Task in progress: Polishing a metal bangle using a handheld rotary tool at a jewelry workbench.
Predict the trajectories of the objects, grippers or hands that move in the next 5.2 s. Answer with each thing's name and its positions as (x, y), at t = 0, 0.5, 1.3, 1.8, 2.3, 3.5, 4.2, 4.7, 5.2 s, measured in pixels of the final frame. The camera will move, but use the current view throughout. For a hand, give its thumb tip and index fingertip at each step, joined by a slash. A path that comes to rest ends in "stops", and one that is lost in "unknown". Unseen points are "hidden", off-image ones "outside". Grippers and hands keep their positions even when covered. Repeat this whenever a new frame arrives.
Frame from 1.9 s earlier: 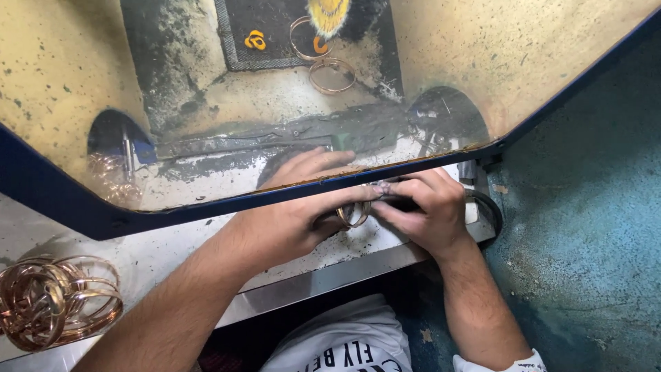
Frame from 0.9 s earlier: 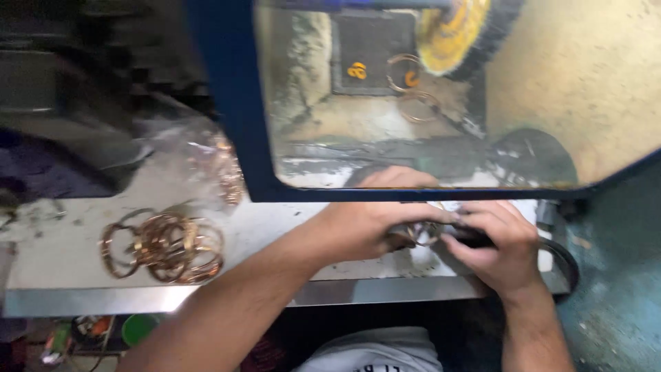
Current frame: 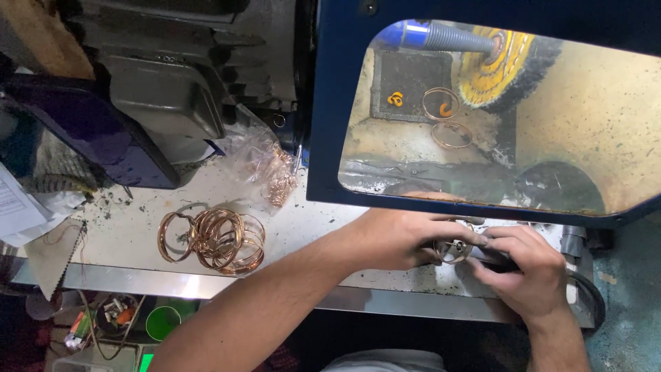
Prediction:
rose-gold metal bangle: (453, 244) (455, 239) (459, 229) (459, 235) (456, 237) (454, 240) stops
gray handheld rotary tool: (501, 259) (512, 252) (500, 244) (521, 249) (502, 249) (498, 249) (501, 247) (497, 249) (496, 254)
left hand: (437, 260)/(478, 240) (447, 263)/(482, 227) (458, 252)/(472, 203) (452, 255)/(472, 218) (447, 260)/(468, 216) (451, 260)/(469, 215) (445, 263)/(479, 217) (440, 262)/(481, 224) (446, 261)/(479, 226)
right hand: (467, 259)/(479, 243) (483, 249)/(503, 234) (489, 241)/(511, 227) (490, 251)/(531, 233) (472, 246)/(492, 237) (472, 246)/(486, 236) (473, 243)/(491, 233) (478, 246)/(486, 233) (471, 253)/(481, 239)

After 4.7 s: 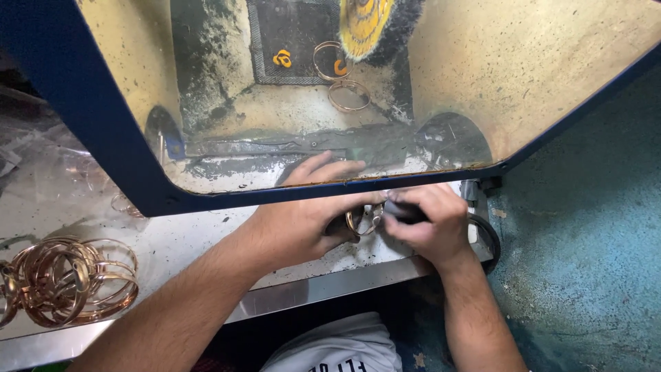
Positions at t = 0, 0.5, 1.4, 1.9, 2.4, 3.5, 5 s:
left hand: (354, 238)/(385, 193) (358, 238)/(382, 197) (358, 245)/(385, 190) (359, 240)/(389, 194) (361, 232)/(388, 206) stops
right hand: (390, 210)/(395, 197) (384, 220)/(391, 205) (390, 216)/(394, 205) (392, 211)/(401, 197) (388, 227)/(399, 212) (391, 221)/(396, 210) (390, 214)/(400, 196)

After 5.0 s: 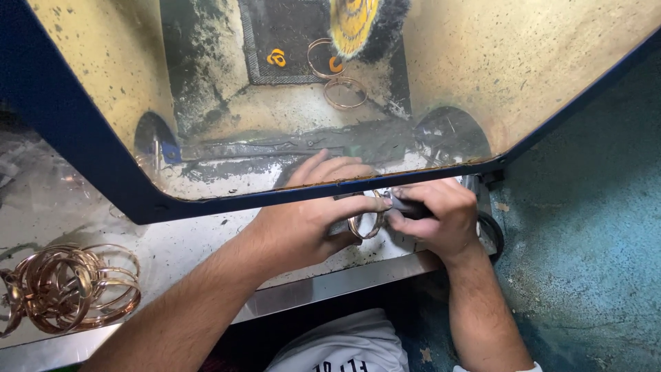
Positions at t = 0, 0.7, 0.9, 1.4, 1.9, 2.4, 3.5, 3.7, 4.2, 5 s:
rose-gold metal bangle: (366, 215) (359, 208) (362, 206) (365, 198) (368, 210) (364, 214) stops
gray handheld rotary tool: (412, 207) (450, 200) (432, 198) (424, 192) (424, 211) (408, 209) (407, 200) (407, 204) (405, 213) (407, 212)
left hand: (355, 233)/(386, 205) (356, 228)/(368, 182) (358, 227)/(367, 183) (363, 224)/(370, 176) (367, 238)/(387, 190) (365, 238)/(384, 198) (361, 238)/(378, 201) (364, 238)/(380, 201) (361, 239)/(375, 211) (363, 246)/(379, 204)
right hand: (389, 210)/(398, 191) (436, 198)/(454, 183) (417, 201)/(438, 181) (411, 192)/(428, 175) (412, 209)/(425, 196) (380, 210)/(396, 198) (386, 206)/(399, 190) (383, 209)/(397, 194) (381, 215)/(392, 201) (384, 216)/(393, 203)

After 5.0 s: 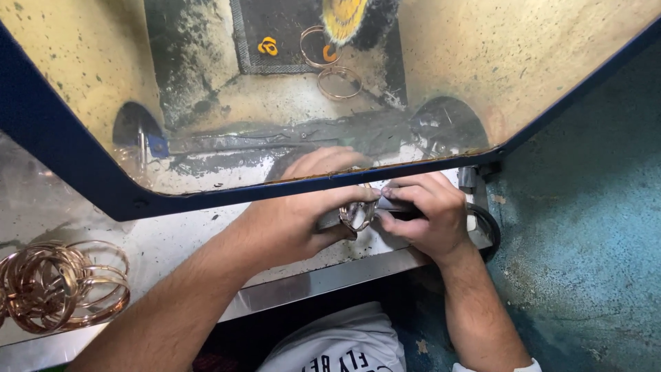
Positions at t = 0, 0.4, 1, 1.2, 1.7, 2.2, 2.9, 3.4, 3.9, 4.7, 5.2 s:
gray handheld rotary tool: (403, 205) (402, 211) (402, 202) (402, 208) (422, 202) (433, 206) (401, 200) (399, 203) (402, 199) (398, 210) (400, 211)
left hand: (359, 239)/(375, 196) (356, 236)/(374, 208) (362, 231)/(379, 204) (361, 233)/(373, 212) (354, 254)/(378, 203) (348, 225)/(365, 188) (363, 226)/(368, 184) (358, 230)/(376, 190) (361, 234)/(379, 184) (357, 238)/(379, 199) (354, 233)/(376, 208)
right hand: (380, 209)/(389, 195) (378, 213)/(388, 201) (378, 205)/(392, 193) (374, 214)/(390, 199) (395, 197)/(419, 187) (408, 200)/(431, 190) (378, 200)/(388, 186) (376, 204)/(389, 191) (381, 202)/(392, 186) (375, 212)/(386, 200) (373, 212)/(387, 201)

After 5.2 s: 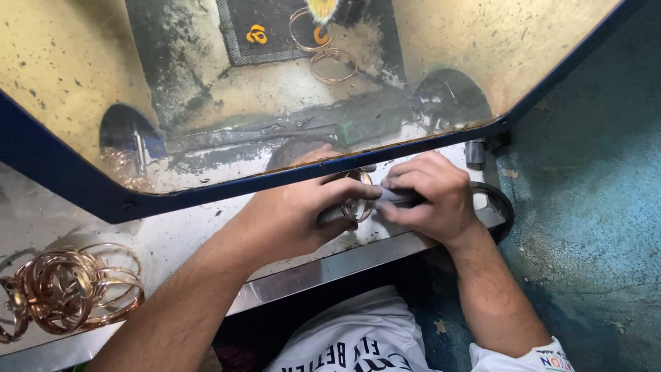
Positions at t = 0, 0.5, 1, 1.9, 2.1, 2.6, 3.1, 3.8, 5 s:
gray handheld rotary tool: (404, 195) (449, 172) (415, 189) (404, 193) (405, 193) (412, 194) (408, 193) (406, 195) (422, 179)
left hand: (357, 222)/(376, 195) (354, 222)/(370, 175) (360, 226)/(375, 173) (349, 218)/(354, 191) (346, 218)/(356, 186) (355, 225)/(380, 181) (360, 220)/(380, 181) (359, 215)/(378, 173) (348, 221)/(357, 176)
right hand: (376, 199)/(389, 187) (407, 188)/(451, 160) (388, 193)/(405, 170) (380, 196)/(384, 179) (380, 197)/(386, 180) (381, 198)/(395, 179) (376, 200)/(390, 179) (374, 199)/(385, 178) (391, 177)/(422, 162)

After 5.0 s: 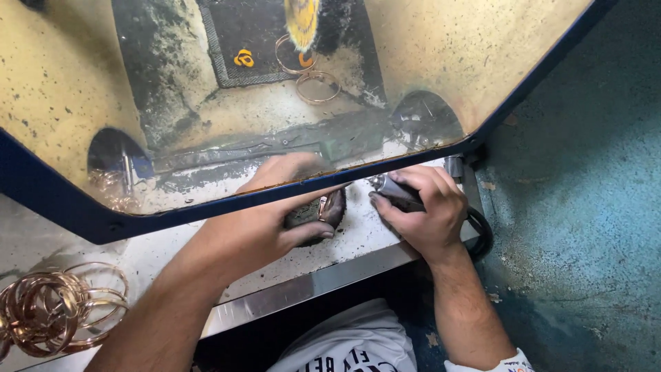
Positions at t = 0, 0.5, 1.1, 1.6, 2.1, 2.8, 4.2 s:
rose-gold metal bangle: (330, 206) (337, 204) (333, 207) (334, 207) (333, 207) (334, 207) (383, 220)
gray handheld rotary tool: (401, 192) (381, 201) (380, 203) (383, 202) (383, 201) (402, 195) (414, 236)
left hand: (330, 233)/(338, 190) (337, 230)/(337, 195) (341, 218)/(335, 191) (340, 220)/(342, 184) (339, 219)/(340, 185) (338, 225)/(347, 176) (355, 227)/(362, 206)
right hand: (372, 190)/(400, 176) (367, 203)/(369, 188) (365, 206)/(367, 190) (367, 204)/(368, 189) (366, 203)/(370, 189) (385, 194)/(399, 177) (391, 246)/(390, 227)

